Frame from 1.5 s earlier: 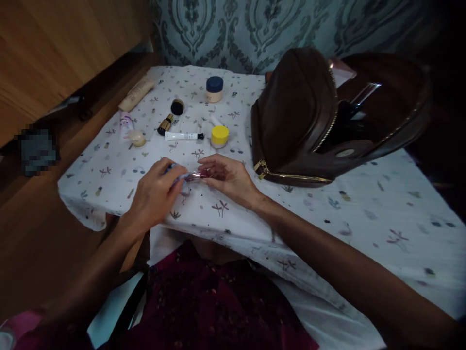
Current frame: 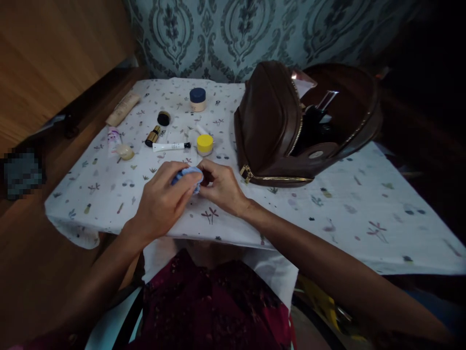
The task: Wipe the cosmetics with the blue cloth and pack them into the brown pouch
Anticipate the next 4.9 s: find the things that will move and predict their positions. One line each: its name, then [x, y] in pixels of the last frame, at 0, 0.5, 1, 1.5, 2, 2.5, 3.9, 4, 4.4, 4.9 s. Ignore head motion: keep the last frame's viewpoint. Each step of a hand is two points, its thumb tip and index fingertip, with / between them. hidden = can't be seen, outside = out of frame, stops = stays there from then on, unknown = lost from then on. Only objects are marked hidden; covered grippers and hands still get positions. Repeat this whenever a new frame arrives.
blue cloth: [189, 178] [173, 181] [212, 185] [306, 188] [300, 175] [280, 177] [285, 164] [287, 164] [250, 184] [175, 147]
red lip gloss tube: [203, 180] [200, 166] [236, 169] outside [333, 124] [355, 124] [317, 147] stops
left hand: [189, 181]/[198, 175] [176, 172]/[177, 168] [222, 160]/[219, 157] [310, 183]/[323, 143] [287, 183]/[330, 149] [271, 187]/[304, 162] [277, 173]/[312, 145] [276, 172]/[314, 144] [246, 181]/[253, 176] [176, 142]/[177, 137]
right hand: [192, 185]/[198, 180] [199, 161]/[205, 161] [245, 178]/[251, 165] unknown

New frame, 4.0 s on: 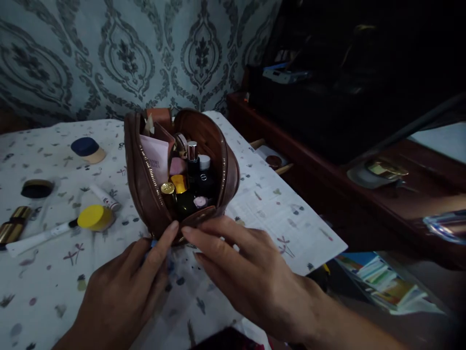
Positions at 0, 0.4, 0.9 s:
blue cloth: [160, 253] [148, 270] [36, 246]
left hand: [160, 258]/[177, 220] [142, 268]/[152, 253] [31, 242]/[42, 225]
right hand: [204, 251]/[184, 229] [171, 274]/[159, 277] [93, 285]/[78, 281]

